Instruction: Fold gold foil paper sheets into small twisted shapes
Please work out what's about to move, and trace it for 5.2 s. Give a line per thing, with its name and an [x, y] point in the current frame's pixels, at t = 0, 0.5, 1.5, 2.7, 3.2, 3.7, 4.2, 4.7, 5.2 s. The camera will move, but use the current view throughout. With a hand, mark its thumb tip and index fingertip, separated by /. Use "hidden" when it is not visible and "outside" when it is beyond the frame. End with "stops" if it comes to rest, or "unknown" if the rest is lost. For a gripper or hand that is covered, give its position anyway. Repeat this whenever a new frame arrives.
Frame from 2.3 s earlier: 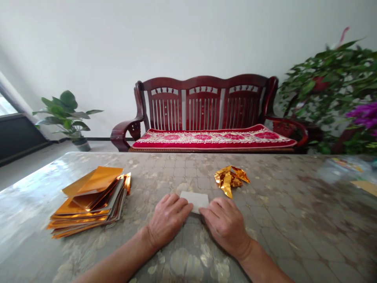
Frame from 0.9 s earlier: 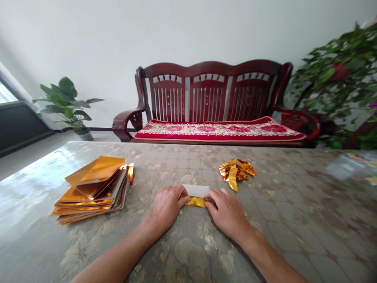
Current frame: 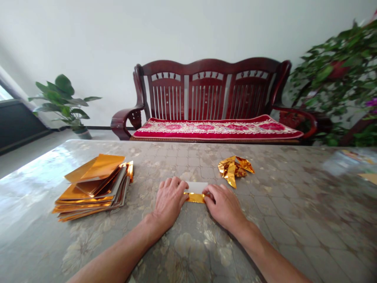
gold foil sheet with white back: [196, 193] [195, 193] [196, 193] [191, 195] [191, 198] stops
left hand: [187, 193]/[187, 189] [191, 209]/[196, 203] [182, 212]/[189, 207] [181, 199]/[188, 199] [185, 206]/[190, 200] [186, 208]/[191, 204] [187, 206]/[189, 206] [188, 206]/[196, 199] [189, 206]/[198, 198]
right hand: [207, 196]/[205, 195] [208, 195]/[207, 199] [215, 194]/[213, 198] [197, 210]/[190, 209] [208, 196]/[204, 189] [204, 197]/[200, 187] [199, 193]/[194, 181] [203, 193]/[202, 180] [202, 193]/[195, 183]

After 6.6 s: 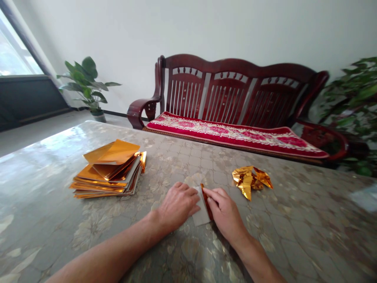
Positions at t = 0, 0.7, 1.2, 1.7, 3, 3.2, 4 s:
left hand: [200, 208]/[196, 204] [201, 212]/[197, 197] [200, 210]/[199, 197] [200, 209]/[199, 197] [199, 208]/[201, 195] [198, 208]/[200, 195] [209, 211]/[200, 197]
right hand: [210, 197]/[200, 189] [205, 199]/[196, 193] [208, 200]/[198, 194] [215, 211]/[204, 203] [213, 209]/[202, 199] [213, 210]/[202, 200] [208, 209]/[200, 205]

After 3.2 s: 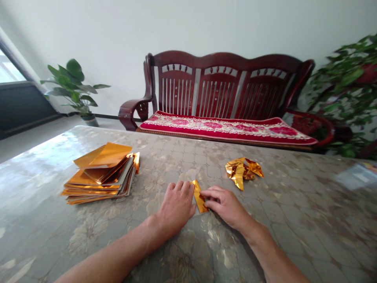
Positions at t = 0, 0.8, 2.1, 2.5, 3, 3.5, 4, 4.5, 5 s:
gold foil sheet with white back: [199, 199] [198, 198] [196, 192] [194, 192] [195, 194] [193, 190] [194, 190] [193, 188] [189, 186]
left hand: [193, 202]/[194, 190] [204, 204]/[194, 192] [196, 206]/[199, 198] [195, 206]/[201, 192] [192, 202]/[198, 195] [193, 203]/[196, 206] [193, 208]/[192, 209] [192, 202]/[190, 205] [185, 199]/[185, 202]
right hand: [207, 203]/[196, 194] [202, 202]/[195, 199] [202, 195]/[195, 188] [202, 193]/[195, 184] [204, 199]/[193, 192] [201, 206]/[196, 207] [200, 203]/[199, 205] [200, 204]/[195, 200] [194, 196]/[195, 199]

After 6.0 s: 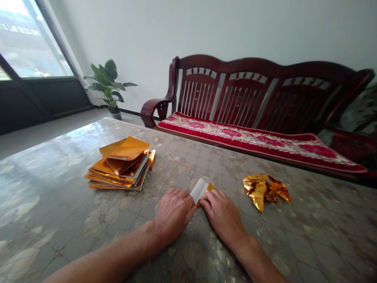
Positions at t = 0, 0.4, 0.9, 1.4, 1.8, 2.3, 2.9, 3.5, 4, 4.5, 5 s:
left hand: [196, 204]/[191, 209] [196, 203]/[190, 207] [182, 204]/[191, 207] [185, 210]/[191, 215] [188, 219]/[188, 221] [185, 218]/[189, 221] [191, 217]/[191, 220] [194, 215]/[194, 215] [193, 215]/[194, 216] [195, 216]/[195, 217] [196, 217]/[195, 219]

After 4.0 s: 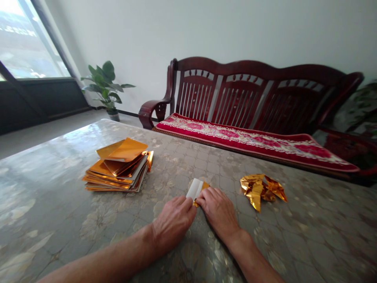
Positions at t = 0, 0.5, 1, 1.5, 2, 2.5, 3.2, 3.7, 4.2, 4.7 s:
gold foil sheet with white back: [196, 193] [196, 193] [197, 193] [197, 192] [200, 200] [201, 199] [204, 202] [205, 206] [205, 208] [206, 210]
left hand: [191, 215]/[192, 216] [193, 217]/[194, 217] [194, 218]/[193, 219] [195, 221]/[196, 217] [200, 226]/[200, 232] [204, 220]/[207, 206] [206, 225]/[210, 213] [207, 223]/[208, 220] [203, 224]/[209, 219] [205, 221]/[208, 221]
right hand: [198, 199]/[201, 201] [203, 195]/[203, 197] [204, 201]/[203, 199] [210, 197]/[207, 196] [211, 194]/[209, 191] [208, 193]/[209, 190] [210, 193]/[208, 191] [210, 194]/[207, 195] [209, 193]/[206, 195] [209, 199]/[206, 195]

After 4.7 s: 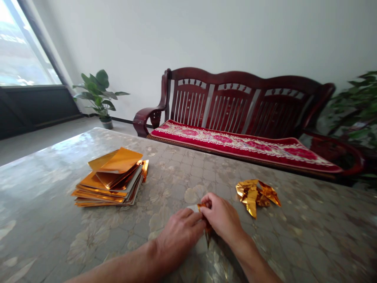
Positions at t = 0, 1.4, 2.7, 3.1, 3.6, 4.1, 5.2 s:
gold foil sheet with white back: [204, 220] [198, 225] [198, 228] [198, 228] [199, 228] [199, 228] [202, 228]
left hand: [203, 232]/[206, 231] [191, 200]/[196, 203] [192, 205]/[199, 205] [194, 206]/[198, 207] [193, 206]/[199, 208] [194, 206]/[199, 209] [198, 228]/[199, 224]
right hand: [206, 208]/[203, 204] [205, 208]/[199, 210] [204, 209]/[199, 215] [206, 210]/[200, 214] [208, 212]/[200, 216] [206, 213]/[201, 222] [210, 211]/[204, 214]

